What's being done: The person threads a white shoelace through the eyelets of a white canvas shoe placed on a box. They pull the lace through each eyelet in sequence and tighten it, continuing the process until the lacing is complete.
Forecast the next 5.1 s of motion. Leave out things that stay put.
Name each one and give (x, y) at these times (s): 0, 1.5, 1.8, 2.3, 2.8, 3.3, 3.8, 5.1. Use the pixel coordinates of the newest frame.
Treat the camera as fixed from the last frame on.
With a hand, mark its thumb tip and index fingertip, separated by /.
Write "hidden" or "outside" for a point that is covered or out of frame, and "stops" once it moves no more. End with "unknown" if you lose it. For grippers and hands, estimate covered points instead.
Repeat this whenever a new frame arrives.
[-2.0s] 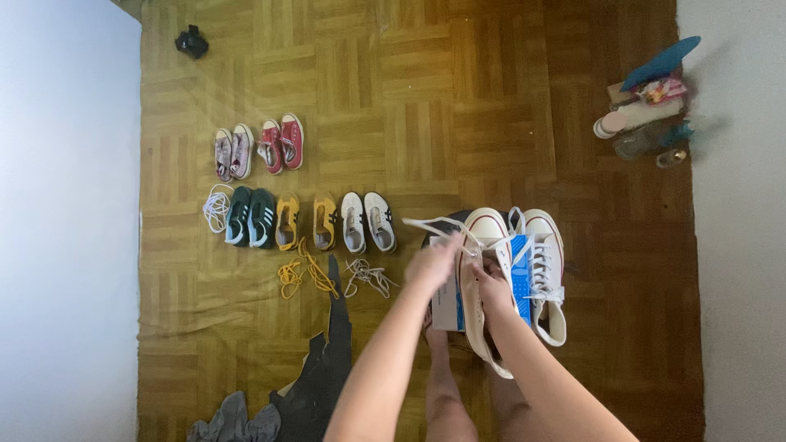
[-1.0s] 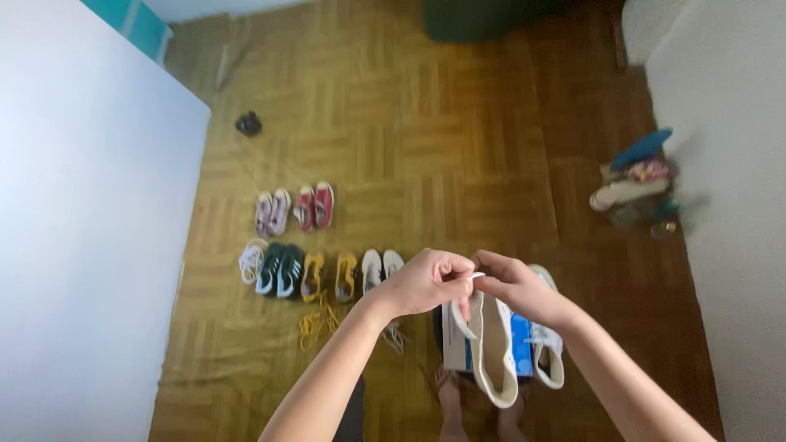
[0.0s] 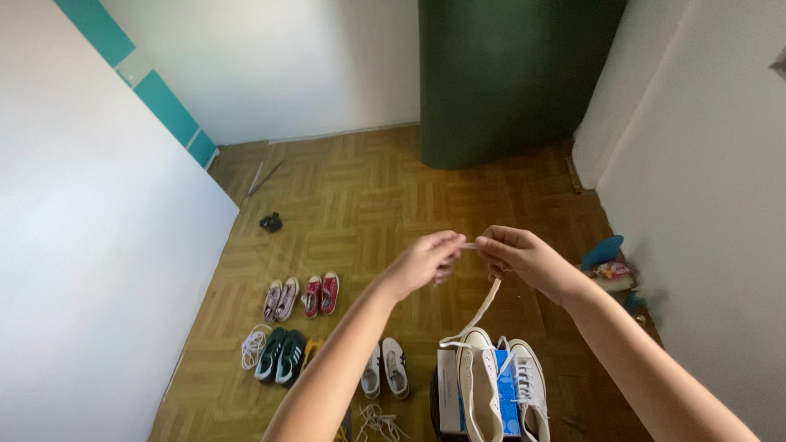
white shoelace: (490, 282) (508, 166) (473, 217) (471, 170) (470, 222) (440, 188) (463, 233) (485, 238)
left hand: (455, 239)/(453, 257) (377, 180)/(374, 188) (479, 164)/(479, 166) (404, 185)/(399, 198) (485, 160)/(484, 162) (400, 191)/(395, 208) (490, 173)/(491, 190) (484, 159)/(486, 145)
right hand: (479, 241)/(477, 257) (559, 150)/(548, 170) (472, 181)/(467, 186) (547, 145)/(538, 166) (485, 171)/(478, 182) (572, 165)/(560, 182) (503, 171)/(500, 186) (493, 169)/(487, 165)

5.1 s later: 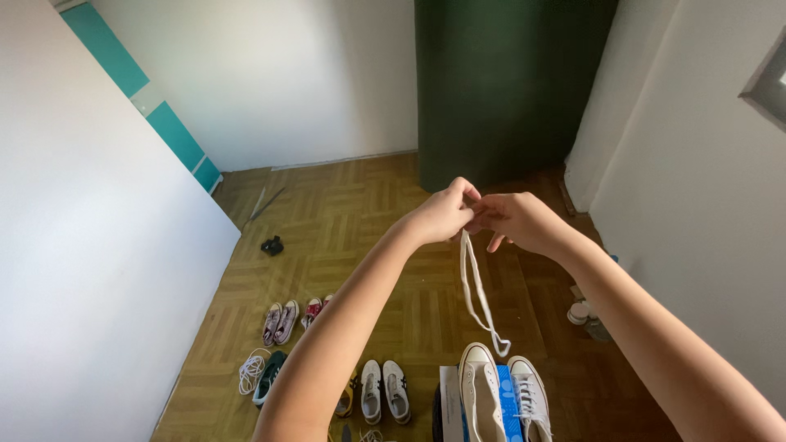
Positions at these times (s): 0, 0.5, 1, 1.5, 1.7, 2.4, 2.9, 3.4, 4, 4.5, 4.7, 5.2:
white shoelace: (474, 285) (471, 282) (466, 285) (459, 286) (436, 255) (454, 196) (463, 195) (459, 237) (455, 234) (494, 227) (509, 241) (553, 228)
left hand: (469, 211)/(471, 200) (471, 221)/(484, 213) (470, 227)/(468, 229) (469, 222)/(474, 227) (443, 213)/(445, 235) (446, 135)/(453, 156) (455, 127)/(471, 144) (479, 153)/(481, 172) (478, 183)/(472, 197) (514, 150)/(507, 160) (528, 155)/(521, 164) (494, 193)/(501, 196)
right hand: (477, 219)/(472, 216) (481, 219)/(479, 220) (483, 217)/(474, 209) (478, 208)/(476, 210) (518, 172)/(516, 173) (490, 280)/(483, 284) (491, 272)/(486, 275) (448, 204)/(444, 208) (472, 235)/(471, 205) (480, 183)/(466, 179) (506, 195)/(484, 205) (576, 225)/(576, 252)

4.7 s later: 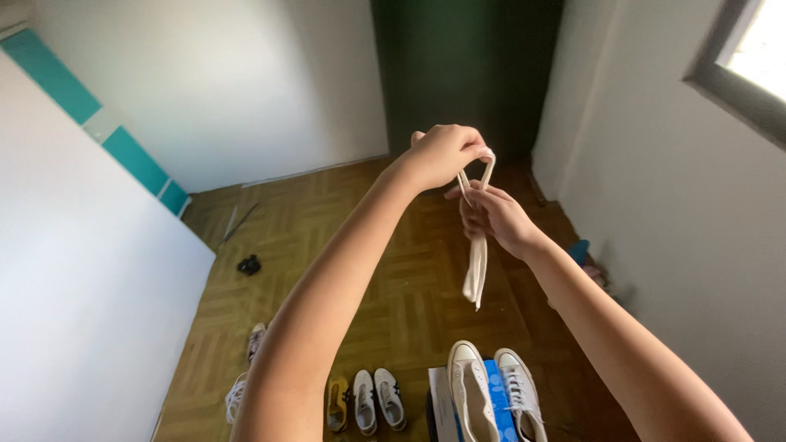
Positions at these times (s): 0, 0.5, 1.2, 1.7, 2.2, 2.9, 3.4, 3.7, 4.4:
white shoelace: (476, 233) (519, 217) (539, 259) (511, 193) (491, 251) (492, 236) (484, 229) (474, 220) (471, 222)
left hand: (486, 148)/(482, 157) (460, 188)/(468, 189) (514, 201)/(527, 202) (494, 208)/(494, 226) (489, 237)/(482, 256) (473, 243)/(476, 249) (466, 235)/(463, 236) (459, 230)/(464, 227) (471, 232)/(475, 203)
right hand: (469, 189)/(450, 200) (539, 211)/(541, 238) (514, 204)/(508, 224) (531, 183)/(506, 196) (500, 251)/(490, 259) (486, 228)/(475, 248) (484, 213)/(484, 224) (479, 216)/(475, 226) (478, 222)/(473, 237)

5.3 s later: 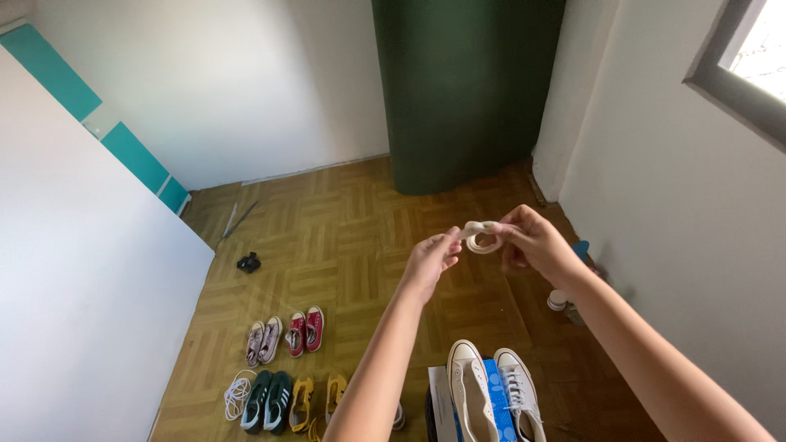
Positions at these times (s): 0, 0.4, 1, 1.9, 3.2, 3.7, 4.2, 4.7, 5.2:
white canvas high-top shoe: (472, 393) (472, 393) (472, 393) (485, 307) (474, 304) (474, 321) (502, 296) (527, 317) (511, 322)
white canvas high-top shoe: (518, 395) (518, 395) (518, 395) (518, 395) (515, 309) (527, 349) (566, 366) (626, 361) (560, 354)
white shoelace: (481, 237) (473, 262) (479, 254) (489, 313) (478, 330) hidden hidden hidden hidden
white shoelace: (515, 393) (515, 393) (515, 393) (515, 393) (512, 309) (523, 347) (568, 350) (633, 346) (562, 339)
left hand: (456, 231)/(463, 246) (469, 233)/(478, 245) (464, 253)/(467, 271) (475, 271)/(480, 284) (474, 351)/(454, 337) (468, 376)/(471, 376) (490, 365)/(490, 365) (517, 377)/(521, 372) (504, 391)/(505, 394)
right hand: (502, 224)/(503, 232) (493, 240)/(490, 243) (536, 219)/(534, 219) (502, 337)/(496, 319) (524, 347)/(528, 339) (541, 398)/(548, 393) (603, 395)/(597, 404) (661, 402)/(655, 403) (593, 396)/(585, 395)

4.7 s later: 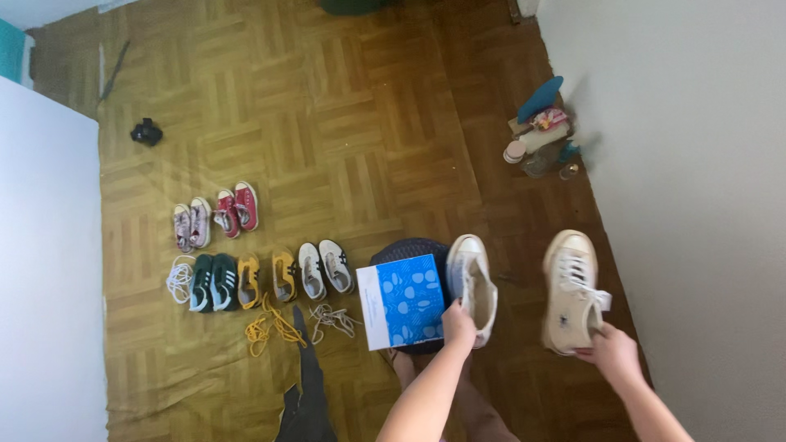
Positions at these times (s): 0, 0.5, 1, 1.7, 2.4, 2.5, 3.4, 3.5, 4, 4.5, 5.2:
white canvas high-top shoe: (472, 289) (454, 283) (439, 307) stops
white canvas high-top shoe: (571, 293) (505, 291) (492, 299) (401, 287) (421, 283) (419, 287) (418, 295) stops
white shoelace: (581, 282) (509, 279) (492, 285) (397, 297) (413, 295) (412, 298) (406, 301) (405, 299) (403, 302) (407, 307) (406, 311)
left hand: (461, 307)/(465, 299) (448, 310)/(450, 309) (458, 319)/(453, 320) (415, 328)/(414, 329) (414, 318)/(415, 317) (414, 320)/(416, 322) (414, 328)/(411, 323) (417, 323)/(410, 316) (410, 306)/(391, 288) (408, 316)/(406, 315) (304, 296)/(308, 298)
right hand: (595, 332)/(589, 326) (533, 331)/(525, 323) (524, 328)/(514, 321) (432, 325)/(431, 321) (439, 317)/(442, 316) (439, 318)/(443, 317) (439, 298)/(436, 303) (440, 295)/(437, 301) (448, 287)/(439, 292) (459, 290)/(449, 297) (568, 265)/(551, 266)

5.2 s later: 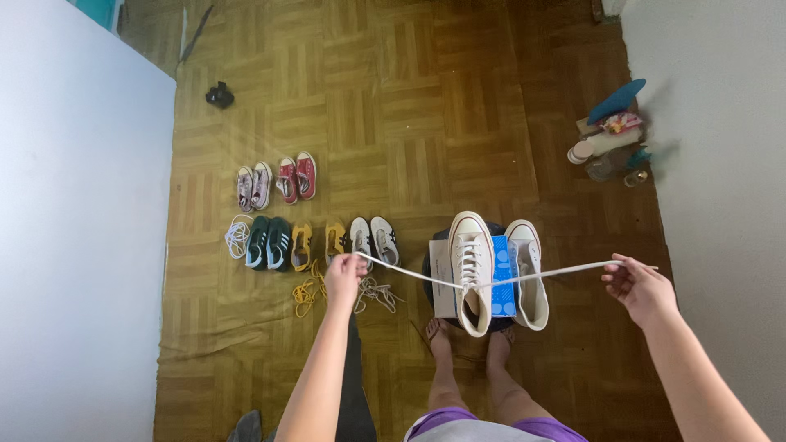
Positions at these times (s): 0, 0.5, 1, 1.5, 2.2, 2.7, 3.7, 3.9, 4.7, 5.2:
white shoelace: (470, 274) (470, 270) (470, 272) (468, 271) (468, 273) (468, 277) (466, 272) (468, 270) (449, 277) (464, 270)
left hand: (358, 255)/(361, 258) (468, 296)/(457, 288) (464, 291)/(460, 286) (461, 286)/(455, 284) (425, 265)/(433, 266) (346, 265)/(354, 266) (493, 310)/(485, 306) (484, 307)/(490, 308) (483, 296)/(479, 293) (468, 296)/(472, 301)
right hand: (633, 259)/(613, 259) (481, 298)/(483, 283) (478, 303)/(476, 288) (478, 293)/(481, 290) (517, 252)/(513, 264) (636, 269)/(628, 282) (491, 307)/(487, 308) (480, 305)/(474, 304) (428, 247)/(426, 246) (471, 293)/(481, 292)

